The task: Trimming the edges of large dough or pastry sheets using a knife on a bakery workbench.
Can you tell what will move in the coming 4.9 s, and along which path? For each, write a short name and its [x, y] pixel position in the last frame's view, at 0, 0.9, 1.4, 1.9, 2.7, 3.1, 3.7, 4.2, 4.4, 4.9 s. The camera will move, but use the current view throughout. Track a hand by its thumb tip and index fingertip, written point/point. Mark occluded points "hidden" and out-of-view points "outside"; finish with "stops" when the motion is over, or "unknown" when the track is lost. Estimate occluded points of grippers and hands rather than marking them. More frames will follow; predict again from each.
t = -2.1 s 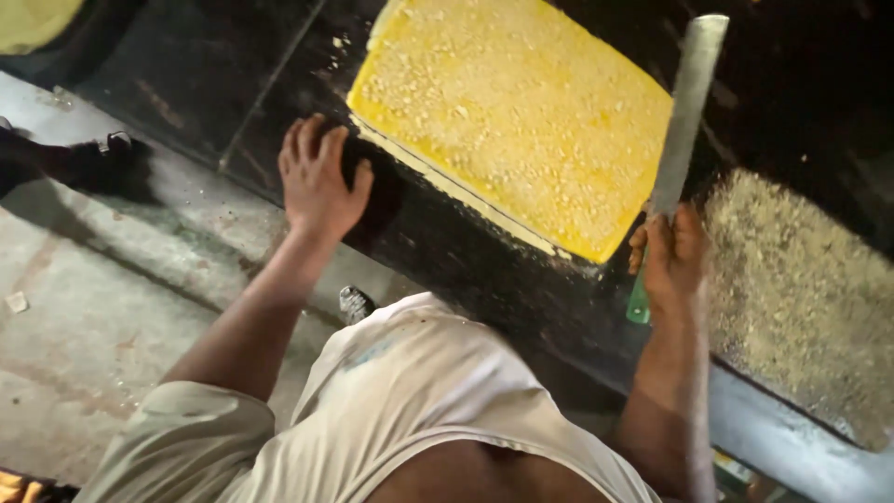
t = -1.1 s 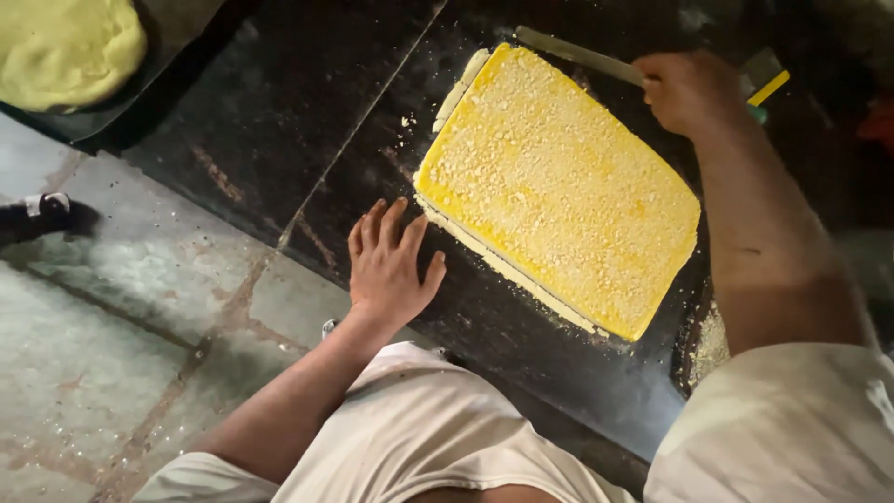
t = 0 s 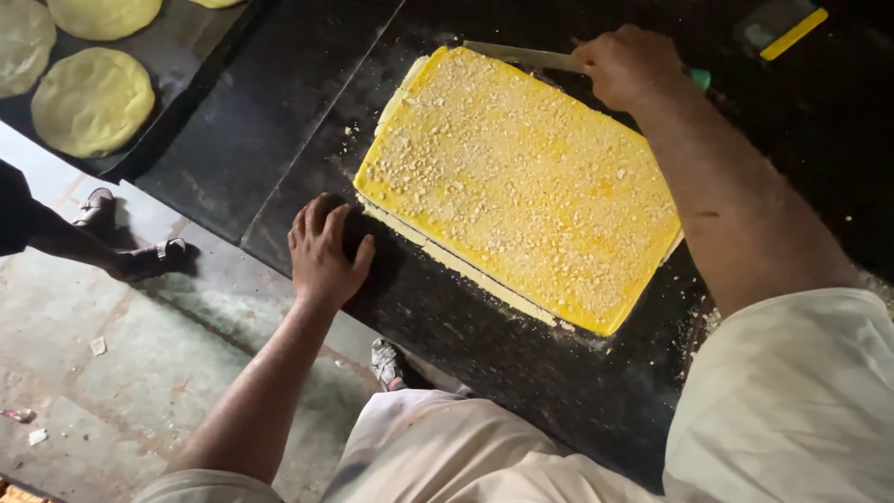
long knife with green handle: [576, 63] [613, 88] [639, 107] [654, 118] [686, 138] [699, 145] [708, 157] [720, 165] [728, 170] [751, 185]
right hand: [594, 70]/[578, 57] [630, 97]/[615, 83] [652, 115]/[641, 100] [670, 129]/[656, 115] [701, 154]/[687, 134] [721, 157]/[699, 138] [725, 170]/[714, 151] [732, 178]/[724, 162] [741, 185]/[729, 168] [769, 202]/[755, 186]

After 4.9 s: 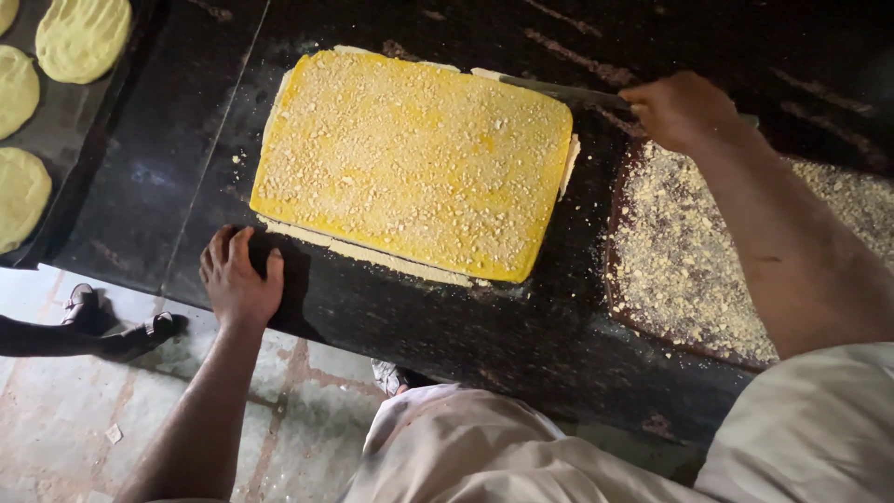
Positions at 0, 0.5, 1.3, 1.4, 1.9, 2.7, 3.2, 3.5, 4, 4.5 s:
long knife with green handle: [619, 102] [662, 121] [754, 152] [714, 202] [679, 228] [614, 238] [613, 235] [616, 239] [613, 252] [611, 267]
right hand: [637, 113]/[625, 102] [682, 131]/[670, 122] [740, 215]/[733, 202] [710, 253]/[700, 233] [669, 262]/[689, 222] [603, 265]/[635, 216] [604, 266]/[635, 218] [608, 268]/[638, 222] [607, 283]/[637, 236] [599, 300]/[637, 254]

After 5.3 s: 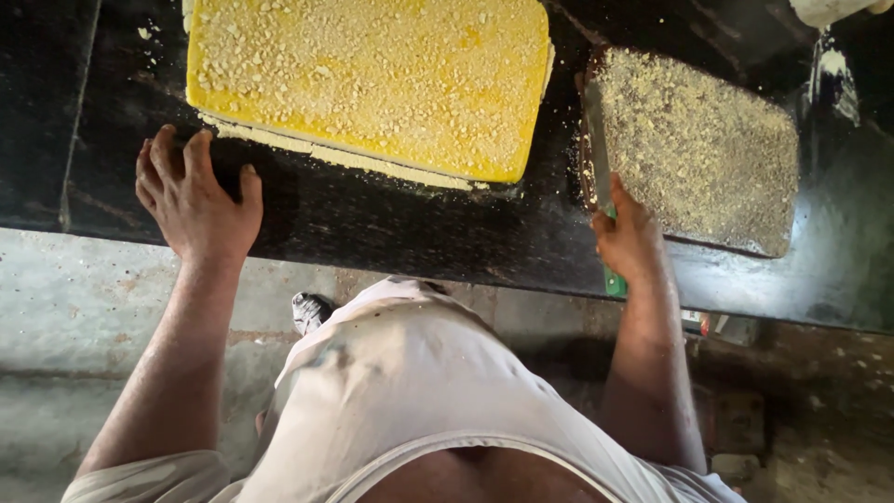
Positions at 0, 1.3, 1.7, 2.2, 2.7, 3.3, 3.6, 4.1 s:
long knife with green handle: [602, 186] [598, 222] [597, 231] [593, 253] [591, 307] [603, 288] [627, 275] [667, 243]
left hand: [243, 174]/[203, 138] [242, 176]/[205, 139] [242, 175]/[206, 139] [244, 176]/[211, 140] [247, 181]/[218, 143] [272, 196]/[250, 163] [458, 233]/[451, 199] [497, 227]/[483, 199]
right hand: [597, 216]/[621, 174] [593, 254]/[617, 212] [592, 265]/[615, 224] [588, 289]/[613, 248] [580, 334]/[606, 288] [607, 324]/[615, 282] [649, 304]/[642, 273] [698, 267]/[682, 239]

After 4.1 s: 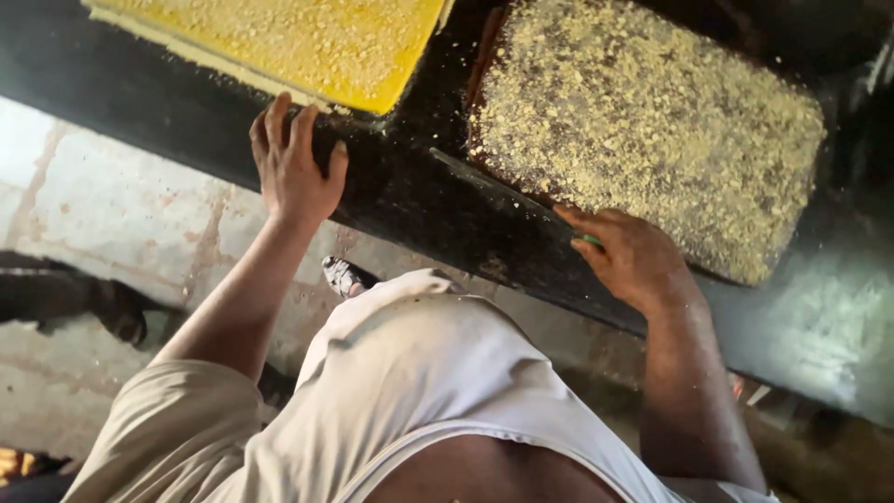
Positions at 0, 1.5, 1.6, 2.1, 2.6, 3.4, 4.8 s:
long knife with green handle: [538, 207] [558, 200] [558, 201] [586, 208] [609, 220] [653, 235] [717, 254]
left hand: [337, 148]/[311, 108] [338, 148]/[317, 103] [337, 148]/[316, 104] [358, 160]/[332, 132] [459, 198]/[429, 171] [462, 191]/[429, 164] [454, 181]/[426, 168]
right hand: [572, 245]/[558, 207] [586, 230]/[576, 197] [587, 228]/[577, 195] [619, 237]/[602, 207] [638, 241]/[617, 211] [685, 258]/[662, 229] [758, 278]/[727, 247]

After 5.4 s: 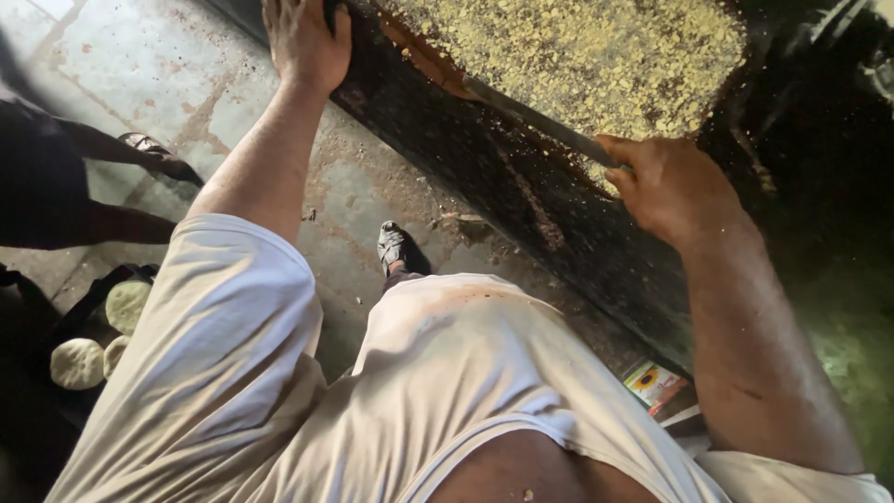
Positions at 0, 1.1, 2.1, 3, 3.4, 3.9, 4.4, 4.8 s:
long knife with green handle: [580, 144] [599, 155] [633, 193] [771, 301] [735, 175] [720, 103] [718, 103] [707, 113]
right hand: [609, 177]/[596, 142] [630, 186]/[614, 152] [669, 231]/[660, 195] [749, 352]/[766, 317] [714, 208]/[738, 180] [700, 138]/[719, 110] [694, 143]/[702, 126] [686, 147]/[699, 118]

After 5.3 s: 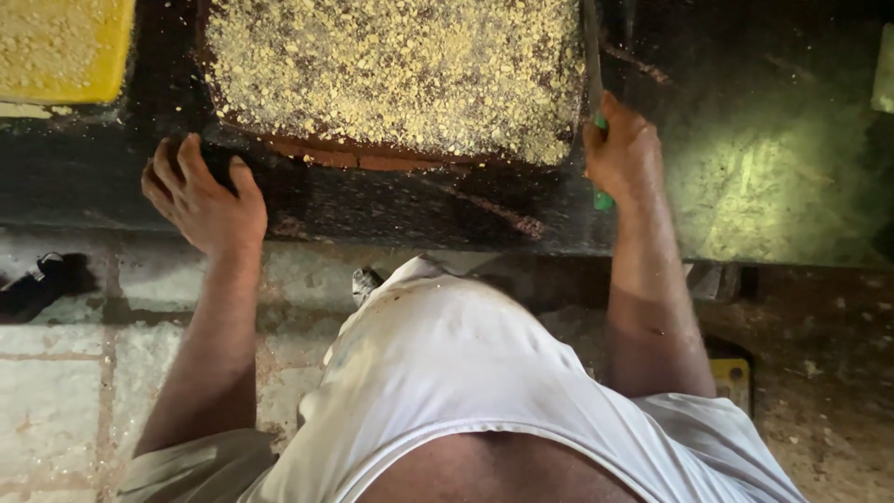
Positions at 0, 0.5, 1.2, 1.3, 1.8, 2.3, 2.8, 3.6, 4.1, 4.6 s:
long knife with green handle: [595, 87] [592, 104] [590, 131] [589, 132] [589, 147] [588, 159] [586, 170] [589, 201] [590, 227] [594, 191]
right hand: [593, 126]/[604, 93] [591, 143]/[597, 106] [585, 167]/[602, 133] [585, 170]/[602, 135] [582, 185]/[600, 150] [583, 197]/[599, 156] [584, 209]/[596, 170] [583, 239]/[598, 202] [582, 267]/[600, 230] [585, 232]/[606, 191]

